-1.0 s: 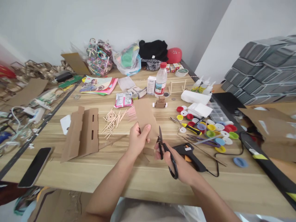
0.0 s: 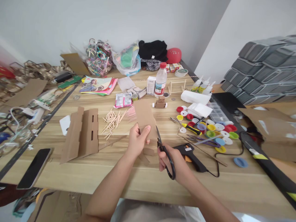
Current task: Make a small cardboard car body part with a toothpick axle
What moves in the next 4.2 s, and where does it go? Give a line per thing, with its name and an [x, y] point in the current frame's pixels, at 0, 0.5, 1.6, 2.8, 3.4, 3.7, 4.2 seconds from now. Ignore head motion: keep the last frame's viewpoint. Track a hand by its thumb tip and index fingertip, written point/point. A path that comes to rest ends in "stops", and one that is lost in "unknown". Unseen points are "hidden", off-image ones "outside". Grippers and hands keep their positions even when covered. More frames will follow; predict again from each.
small rectangular cardboard piece: [146, 121] [148, 123] [149, 129] [152, 136] [153, 137] [153, 137] [154, 139]
left hand: [154, 123]/[146, 130] [157, 126]/[148, 133] [155, 125]/[149, 129] [160, 132]/[153, 137] [161, 133]/[152, 140] [161, 133]/[154, 139] [163, 135]/[156, 141]
right hand: [152, 148]/[158, 156] [153, 146]/[157, 155] [151, 146]/[158, 156] [156, 149]/[157, 157] [161, 151]/[158, 159] stops

